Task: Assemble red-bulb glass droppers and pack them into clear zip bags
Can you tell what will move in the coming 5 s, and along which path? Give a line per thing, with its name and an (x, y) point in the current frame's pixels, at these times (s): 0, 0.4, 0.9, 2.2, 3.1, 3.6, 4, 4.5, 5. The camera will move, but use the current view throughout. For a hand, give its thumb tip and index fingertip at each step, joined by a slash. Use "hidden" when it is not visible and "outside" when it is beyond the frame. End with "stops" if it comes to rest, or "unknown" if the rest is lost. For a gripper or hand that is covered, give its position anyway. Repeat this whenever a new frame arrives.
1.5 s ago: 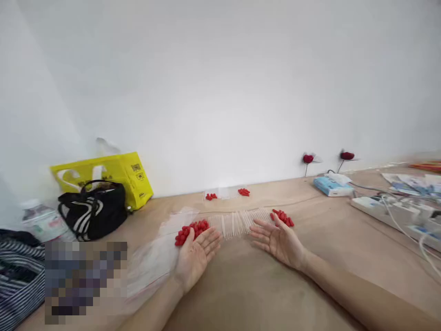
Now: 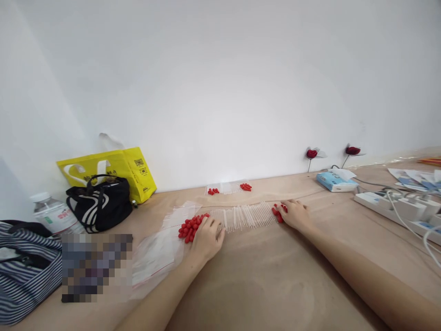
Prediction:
red rubber bulb: hidden hidden (281, 199) (251, 233) (248, 242) (250, 243) (250, 244) (248, 240) (252, 242)
left hand: (223, 228)/(222, 228) (225, 217)/(221, 220) (225, 217)/(222, 220) (235, 239)/(233, 244) (237, 243)/(239, 248) (238, 245)/(239, 250) (238, 244)/(240, 250) (238, 243)/(241, 245) (235, 244)/(238, 248)
right hand: (279, 206)/(280, 206) (280, 207)/(278, 205) (280, 200)/(279, 195) (249, 238)/(247, 240) (247, 243)/(245, 247) (245, 246)/(245, 249) (243, 248)/(245, 250) (245, 245)/(243, 243) (249, 246)/(249, 246)

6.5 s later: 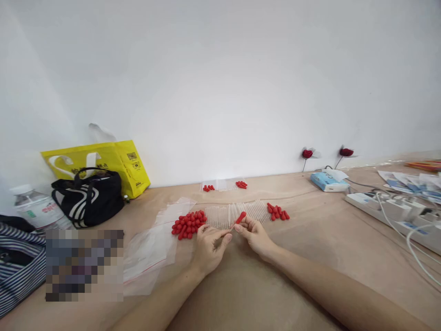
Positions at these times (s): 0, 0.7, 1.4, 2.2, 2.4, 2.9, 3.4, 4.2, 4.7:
red rubber bulb: (240, 218) (251, 202) stops
clear glass dropper tube: (231, 231) (254, 212) stops
red rubber bulb: hidden hidden (278, 207) (247, 235) (247, 238) (243, 236) (242, 238) (243, 241) (244, 242)
left hand: (230, 235)/(233, 235) (230, 240)/(232, 240) (232, 212)/(226, 214) (223, 240)/(221, 242) (225, 243)/(226, 238) (227, 239)/(228, 242) (228, 241)/(234, 242) (230, 244)/(237, 245) (230, 244)/(237, 244)
right hand: (235, 225)/(235, 227) (252, 205)/(256, 201) (272, 208)/(276, 209) (253, 236)/(248, 232) (245, 245)/(243, 236) (242, 238)/(238, 238) (240, 241)/(236, 243) (239, 246)/(236, 247) (238, 247)/(237, 249)

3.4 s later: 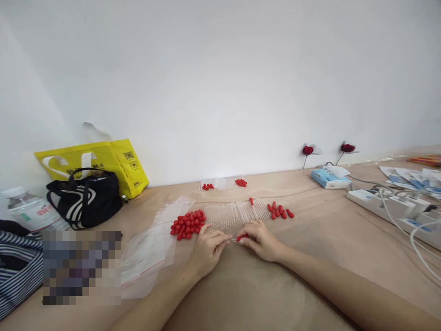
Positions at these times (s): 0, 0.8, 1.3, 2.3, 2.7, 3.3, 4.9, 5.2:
red rubber bulb: (242, 237) (243, 241) (243, 242) (244, 240) (244, 228) (260, 194) (253, 200) (253, 200)
clear glass dropper tube: (230, 240) (230, 242) (230, 243) (232, 241) (232, 236) (261, 207) (258, 212) (258, 212)
left hand: (228, 240)/(234, 241) (229, 243)/(236, 244) (229, 243)/(237, 243) (229, 242)/(230, 247) (230, 236)/(231, 243) (231, 241)/(233, 239) (242, 206)/(238, 207) (232, 216)/(231, 220)
right hand: (240, 240)/(236, 242) (238, 245)/(235, 246) (238, 246)/(237, 248) (241, 244)/(239, 246) (238, 237)/(239, 227) (258, 198)/(262, 191) (277, 204)/(278, 207) (272, 199)/(274, 202)

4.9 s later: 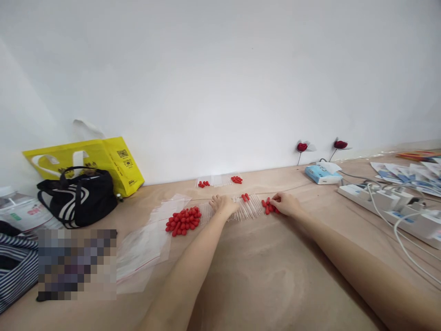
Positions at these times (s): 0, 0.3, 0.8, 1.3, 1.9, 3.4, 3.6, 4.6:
red rubber bulb: (273, 201) (272, 196) (244, 232) (238, 233) (238, 237) (239, 230) (240, 219) (250, 196)
clear glass dropper tube: hidden (225, 212) (223, 236) (225, 236) (227, 239) (225, 234) (229, 233) (256, 207)
left hand: (237, 203)/(233, 204) (226, 213)/(226, 216) (220, 239)/(223, 237) (220, 238)/(225, 237) (221, 239)/(229, 238) (224, 239)/(230, 235) (227, 243)/(230, 230) (221, 234)/(222, 237)
right hand: (271, 200)/(272, 203) (266, 196)/(268, 199) (246, 235)/(242, 230) (237, 237)/(236, 236) (237, 241)/(234, 242) (232, 237)/(231, 234) (236, 222)/(233, 214) (261, 193)/(266, 196)

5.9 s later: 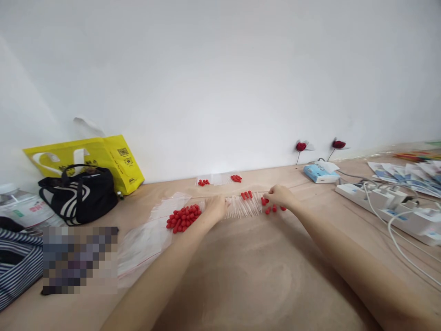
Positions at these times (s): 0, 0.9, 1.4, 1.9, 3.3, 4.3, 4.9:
red rubber bulb: (267, 196) (236, 230) (236, 233) (236, 235) (235, 225) (252, 194) (253, 194)
clear glass dropper tube: (227, 203) (224, 231) (226, 235) (225, 236) (224, 231) (257, 205) (258, 204)
left hand: (228, 204)/(225, 208) (220, 233)/(224, 236) (222, 237)/(227, 240) (223, 237)/(228, 240) (224, 234)/(228, 233) (226, 228)/(227, 226) (235, 203)/(231, 202)
right hand: (265, 198)/(268, 205) (234, 236)/(234, 236) (234, 240)/(236, 239) (228, 240)/(228, 239) (233, 232)/(233, 226) (255, 192)/(257, 191) (265, 197)/(269, 200)

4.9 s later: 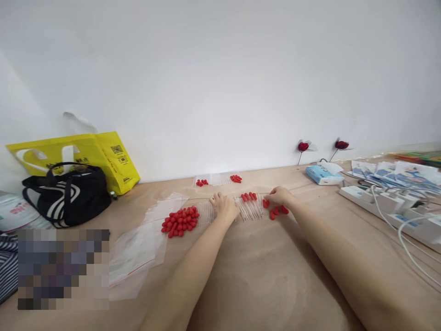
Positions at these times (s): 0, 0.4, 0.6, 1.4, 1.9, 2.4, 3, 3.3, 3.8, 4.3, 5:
red rubber bulb: (268, 200) (267, 199) (270, 190) (241, 235) (237, 235) (237, 233) (237, 237) (237, 239) (237, 238) (238, 240) (249, 191)
clear glass dropper tube: hidden hidden hidden (223, 239) (224, 236) (224, 235) (225, 239) (226, 240) (225, 240) (225, 241) (242, 211)
left hand: (235, 205)/(230, 203) (232, 204)/(230, 203) (232, 204)/(231, 203) (218, 241)/(219, 241) (219, 237)/(219, 240) (219, 236)/(222, 237) (222, 239)/(225, 243) (222, 241)/(226, 244) (224, 240)/(227, 244) (224, 241)/(229, 246) (220, 235)/(226, 231)
right hand: (266, 199)/(269, 202) (267, 203)/(268, 206) (267, 196)/(265, 199) (241, 238)/(238, 235) (237, 239)/(236, 238) (236, 237)/(230, 235) (233, 240)/(232, 242) (232, 243)/(232, 243) (231, 243)/(229, 242) (231, 244)/(229, 245) (246, 196)/(245, 192)

